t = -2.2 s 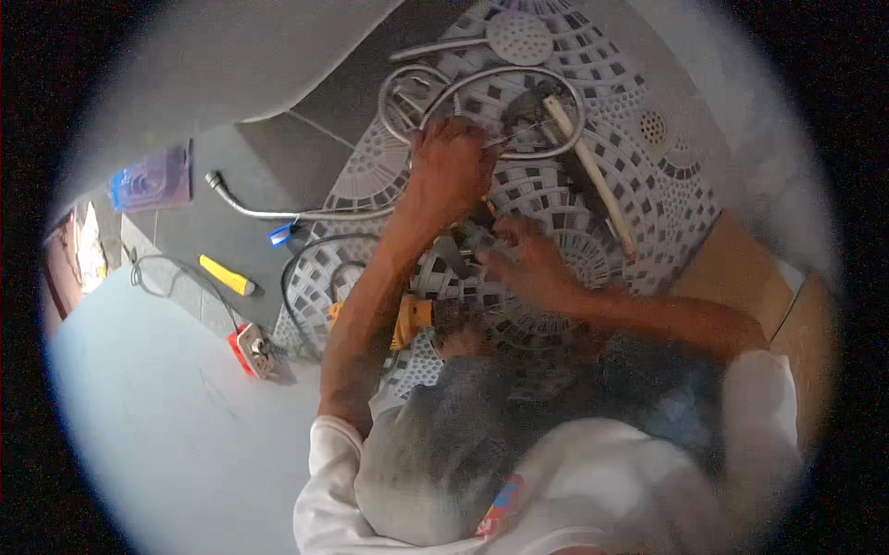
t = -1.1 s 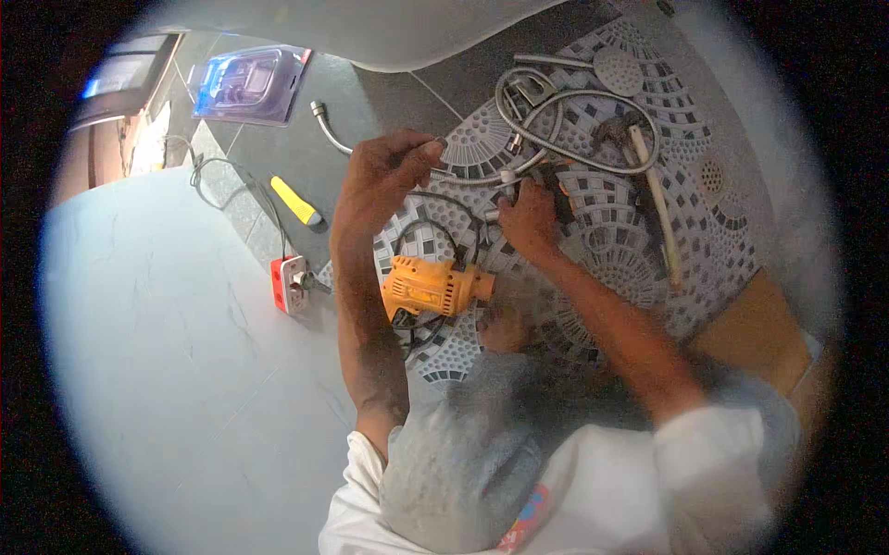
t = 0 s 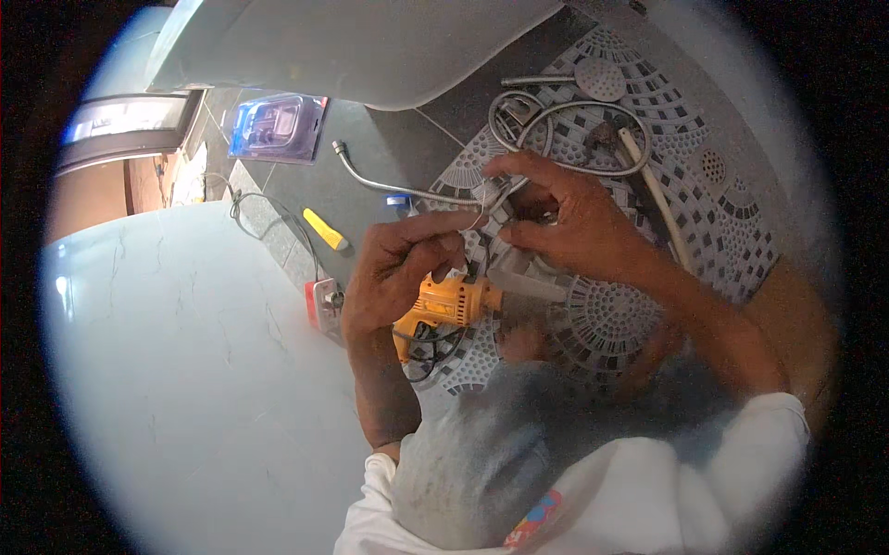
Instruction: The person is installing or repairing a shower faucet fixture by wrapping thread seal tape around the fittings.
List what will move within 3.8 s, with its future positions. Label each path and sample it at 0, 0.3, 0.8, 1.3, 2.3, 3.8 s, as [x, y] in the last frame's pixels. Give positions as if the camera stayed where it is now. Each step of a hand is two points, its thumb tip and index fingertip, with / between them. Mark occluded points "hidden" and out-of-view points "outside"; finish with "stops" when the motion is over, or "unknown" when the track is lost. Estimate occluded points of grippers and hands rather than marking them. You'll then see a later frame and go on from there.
chrome faucet fixture: [510, 243] [525, 236] [539, 241] [522, 245] [517, 252] [504, 267]
left hand: [442, 241]/[473, 213] [440, 252]/[472, 221] [440, 260]/[467, 227] [416, 270]/[445, 241] [411, 266]/[434, 237] [403, 295]/[446, 265]
right hand: [510, 238]/[493, 165] [517, 239]/[505, 166] [512, 267]/[504, 189] [512, 264]/[505, 203] [506, 206]/[495, 226] [495, 211]/[490, 244]

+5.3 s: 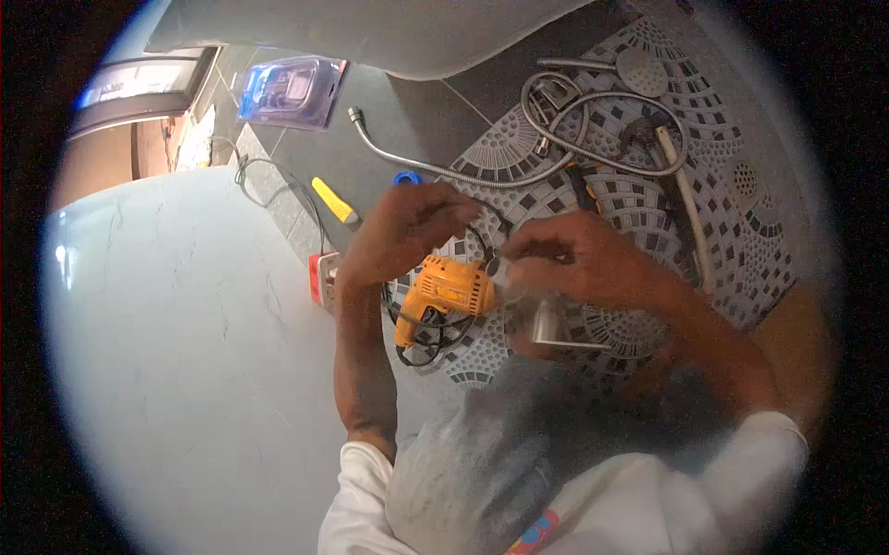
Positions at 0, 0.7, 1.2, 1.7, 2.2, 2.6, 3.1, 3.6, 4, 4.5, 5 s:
chrome faucet fixture: [545, 305] [561, 267] [550, 286] [567, 275] [568, 241] [560, 234] [544, 265] [555, 235] [546, 235] [547, 223] [540, 196]
blue roll of thread seal tape: [407, 180] [407, 180] [407, 180] [407, 180] [407, 180] [407, 180] [407, 180] [407, 180] [407, 180] [407, 180] [428, 179]
left hand: [467, 215]/[469, 217] [478, 239]/[488, 228] [523, 228]/[530, 223] [489, 227]/[493, 211] [514, 234]/[510, 219] [501, 223]/[506, 207] [475, 221]/[491, 216] [510, 214]/[507, 199] [491, 204]/[488, 192] [505, 206]/[500, 197] [438, 204]/[430, 179]
right hand: [520, 269]/[512, 258] [537, 221]/[531, 212] [534, 253]/[536, 248] [546, 233]/[531, 213] [551, 201]/[553, 189] [552, 198]/[549, 180] [536, 250]/[519, 221] [542, 208]/[550, 203] [526, 199]/[525, 189] [527, 194]/[540, 183] [524, 169]/[537, 148]

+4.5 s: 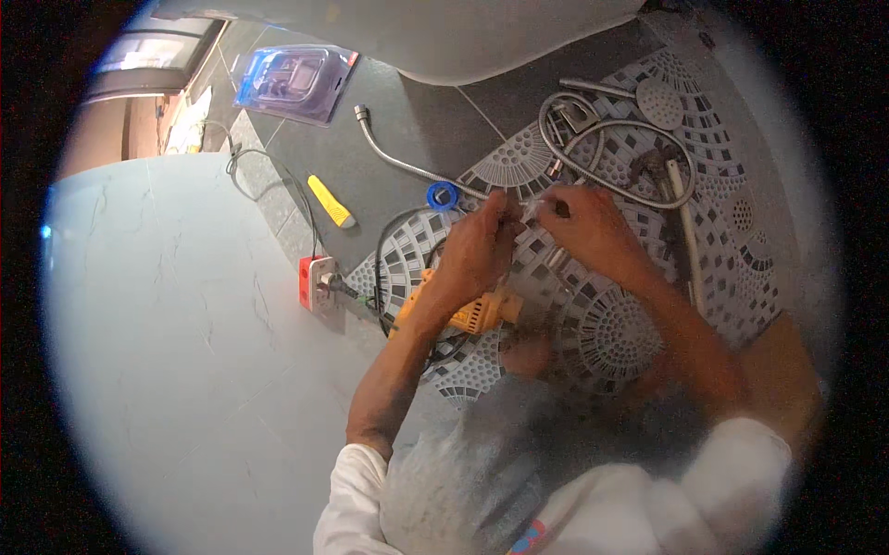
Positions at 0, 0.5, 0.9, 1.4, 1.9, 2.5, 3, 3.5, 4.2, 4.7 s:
chrome faucet fixture: [556, 248] [553, 221] [609, 189] [716, 228] [638, 383] [665, 287] [703, 321] [664, 358] [730, 237] [743, 265]
blue roll of thread seal tape: [442, 196] [443, 196] [455, 235] [512, 269] [631, 160] [782, 192] [645, 51] [740, 133] [707, 343] [612, 232]
left hand: [516, 228]/[511, 218] [441, 216]/[435, 190] [465, 248]/[454, 243] [496, 238]/[496, 258] [642, 158]/[608, 149] [780, 214]/[734, 180] [634, 53]/[634, 22] [732, 122]/[725, 110] [660, 358]/[665, 325] [613, 198]/[592, 219]
right hand: [540, 218]/[552, 207] [542, 193]/[553, 172] [603, 151]/[606, 140] [720, 179]/[705, 161] [629, 405]/[630, 341] [657, 279]/[673, 226] [685, 341]/[708, 294] [651, 370]/[659, 332] [730, 221]/[739, 200] [739, 260]/[749, 212]

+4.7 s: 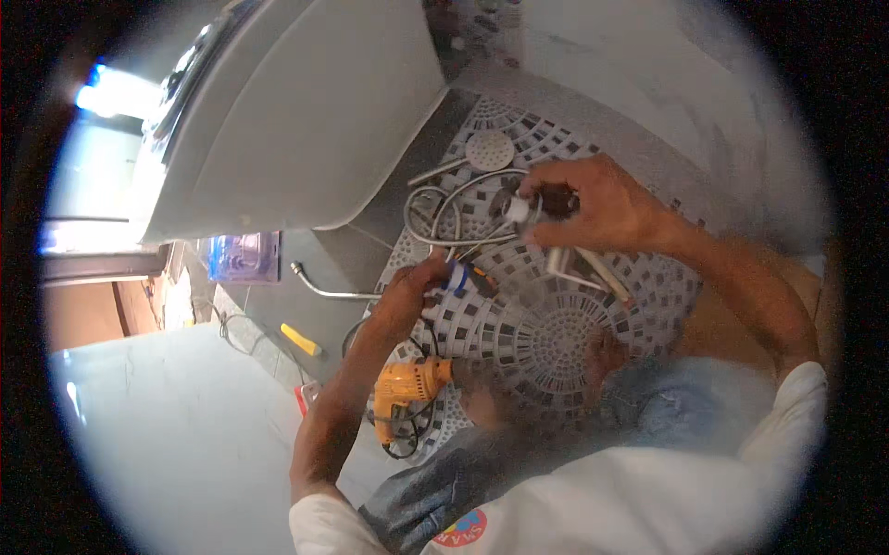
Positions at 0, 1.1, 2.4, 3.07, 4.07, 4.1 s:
chrome faucet fixture: [550, 239] [548, 208] [535, 270] [531, 239] [531, 272] [536, 272]
blue roll of thread seal tape: [457, 279] [482, 268] [508, 228] [478, 250] [494, 238] [492, 243]
left hand: [444, 255]/[457, 275] [478, 295]/[490, 272] [500, 260]/[509, 241] [460, 246]/[477, 236] [497, 271]/[503, 248] [498, 282]/[503, 256]
right hand: [534, 239]/[534, 194] [530, 202]/[547, 168] [508, 264]/[510, 209] [520, 246]/[516, 192] [521, 266]/[527, 198] [522, 262]/[529, 195]

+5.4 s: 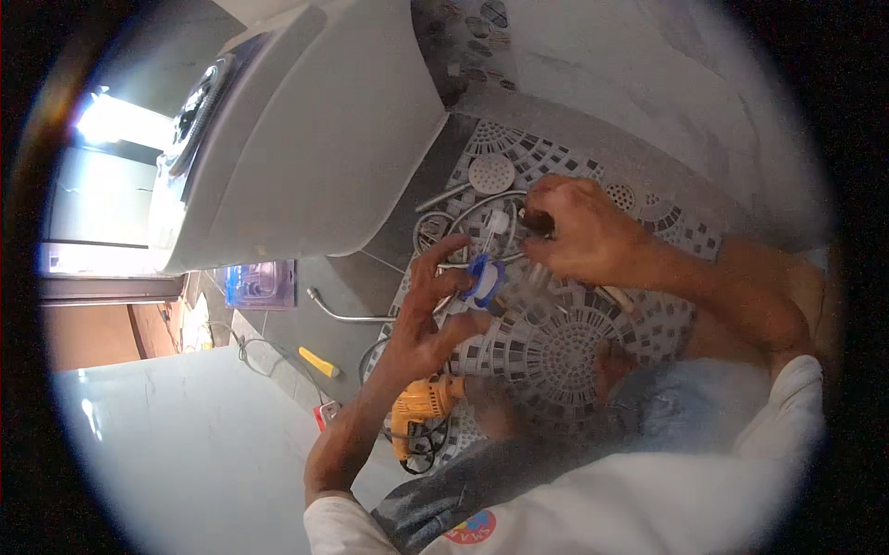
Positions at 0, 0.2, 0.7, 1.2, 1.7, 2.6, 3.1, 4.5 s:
chrome faucet fixture: [529, 253] [521, 275] [518, 288] [518, 248] [530, 242] [537, 218] [540, 229] [528, 225]
blue roll of thread seal tape: [485, 282] [467, 265] [488, 234] [479, 268] [473, 262] [450, 263] [432, 271] [450, 291]
left hand: [477, 316]/[483, 286] [442, 254]/[470, 263] [469, 229]/[485, 211] [490, 311]/[484, 281] [464, 279]/[467, 255] [428, 281]/[464, 259] [419, 261]/[433, 248] [454, 311]/[462, 284]
right hand: [539, 244]/[542, 222] [534, 269]/[528, 243] [526, 284]/[517, 255] [529, 240]/[519, 211] [534, 236]/[512, 197] [535, 210]/[525, 178] [541, 218]/[520, 180] [527, 220]/[531, 176]

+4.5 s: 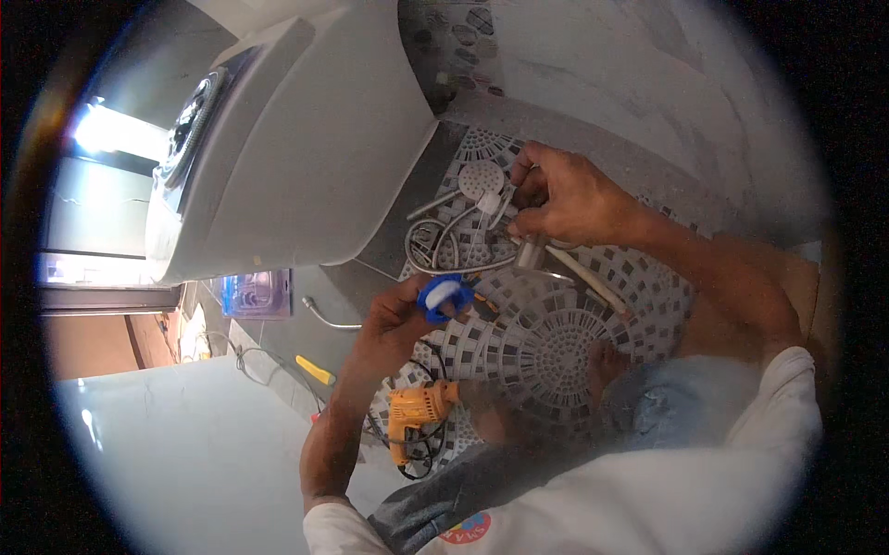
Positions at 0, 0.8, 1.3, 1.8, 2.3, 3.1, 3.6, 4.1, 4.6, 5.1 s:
chrome faucet fixture: [521, 232] [508, 342] [526, 297] [518, 266] [512, 323] [516, 232] [500, 317] [514, 292] [515, 265] [509, 297]
blue roll of thread seal tape: [444, 298] [460, 260] [472, 259] [447, 279] [445, 219] [440, 285] [458, 230] [477, 236] [455, 275] [463, 236]
left hand: [449, 318]/[456, 291] [422, 239]/[468, 256] [488, 305]/[491, 279] [439, 294]/[449, 273] [467, 235]/[468, 231] [449, 314]/[456, 286] [438, 211]/[469, 212] [493, 270]/[498, 248] [443, 301]/[454, 273] [446, 234]/[472, 234]
right hand: [520, 227]/[523, 184] [506, 338]/[492, 283] [513, 288]/[516, 243] [514, 261]/[510, 202] [500, 308]/[498, 253] [517, 230]/[524, 180] [497, 316]/[490, 253] [493, 285]/[487, 227] [510, 264]/[507, 205] [500, 300]/[505, 234]

